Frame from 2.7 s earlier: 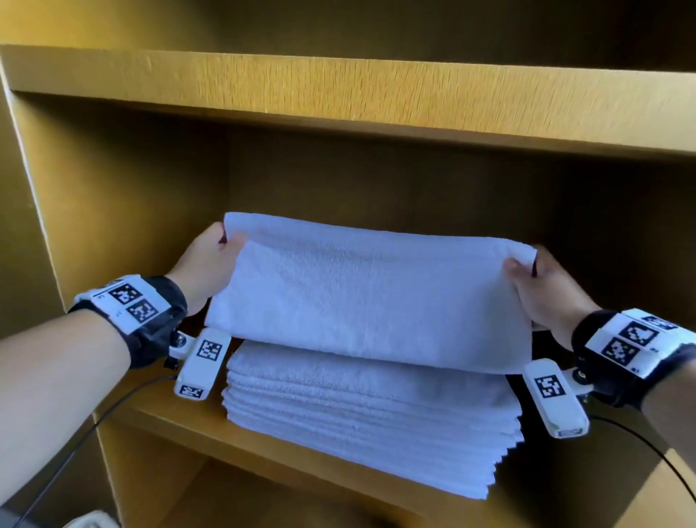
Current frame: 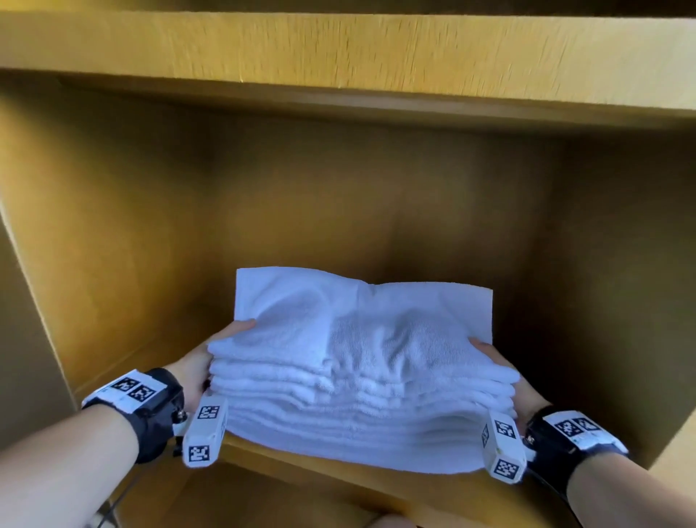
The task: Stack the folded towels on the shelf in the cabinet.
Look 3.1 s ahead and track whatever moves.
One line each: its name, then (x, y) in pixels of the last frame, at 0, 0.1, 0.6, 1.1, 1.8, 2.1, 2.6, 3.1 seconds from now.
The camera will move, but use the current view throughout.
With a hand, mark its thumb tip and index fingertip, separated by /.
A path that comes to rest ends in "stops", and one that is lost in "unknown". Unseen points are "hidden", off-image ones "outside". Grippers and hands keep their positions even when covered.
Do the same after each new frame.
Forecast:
folded white towel: (364, 324) (359, 325) (259, 335) outside outside hidden hidden hidden
stack of folded white towels: (362, 386) (357, 388) (271, 410) (30, 410) outside outside hidden hidden
left hand: (259, 341)/(249, 374) (253, 332)/(245, 368) (117, 342)/(131, 381) outside outside unknown
right hand: (468, 363)/(457, 358) (441, 358)/(445, 368) (437, 356)/(436, 333) (181, 293)/(192, 344) outside outside outside outside

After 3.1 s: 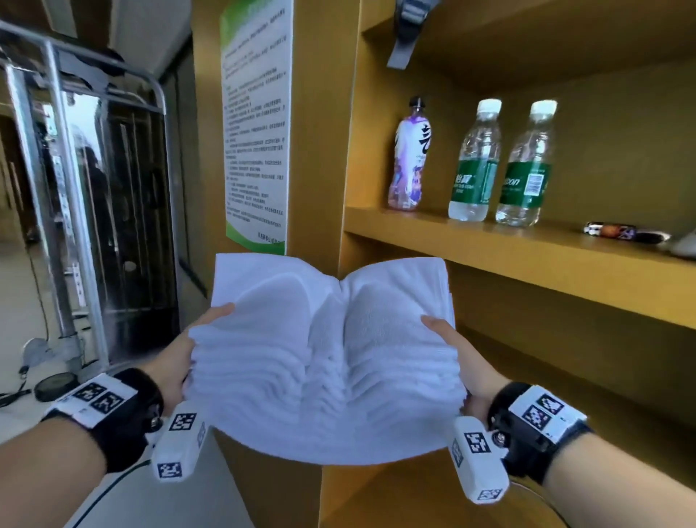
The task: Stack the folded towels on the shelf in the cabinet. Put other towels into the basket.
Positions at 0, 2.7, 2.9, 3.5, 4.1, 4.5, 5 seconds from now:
folded white towel: (331, 308) outside outside outside hidden hidden hidden
stack of folded white towels: (326, 370) outside outside outside hidden hidden hidden
left hand: (236, 309)/(247, 339) (533, 358)/(536, 368) (535, 362)/(534, 375) (423, 350)/(420, 358) (239, 345)/(233, 355) (98, 388)/(91, 406) outside
right hand: (416, 323)/(406, 341) outside outside (503, 405)/(511, 434) (278, 347)/(289, 361) (148, 373)/(169, 377) outside

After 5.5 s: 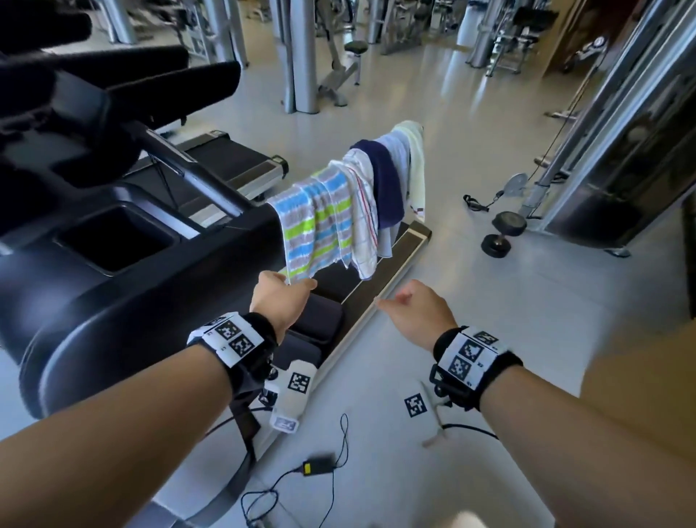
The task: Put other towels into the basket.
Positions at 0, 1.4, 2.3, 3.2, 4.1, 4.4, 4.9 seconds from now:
bunch of colored and striped towels: (353, 205) (357, 182) (351, 188) (357, 185) (466, 231) (595, 339) (651, 509)
left hand: (313, 276)/(285, 279) (379, 208)/(352, 219) (371, 199)/(359, 220) (380, 184)/(364, 207) (510, 241)/(482, 249) (632, 337)/(595, 346) (669, 522)/outside
right hand: (377, 298)/(394, 304) (353, 186)/(364, 188) (386, 148)/(422, 132) (384, 171)/(382, 173) (543, 226)/(543, 228) (664, 322)/(682, 326) outside

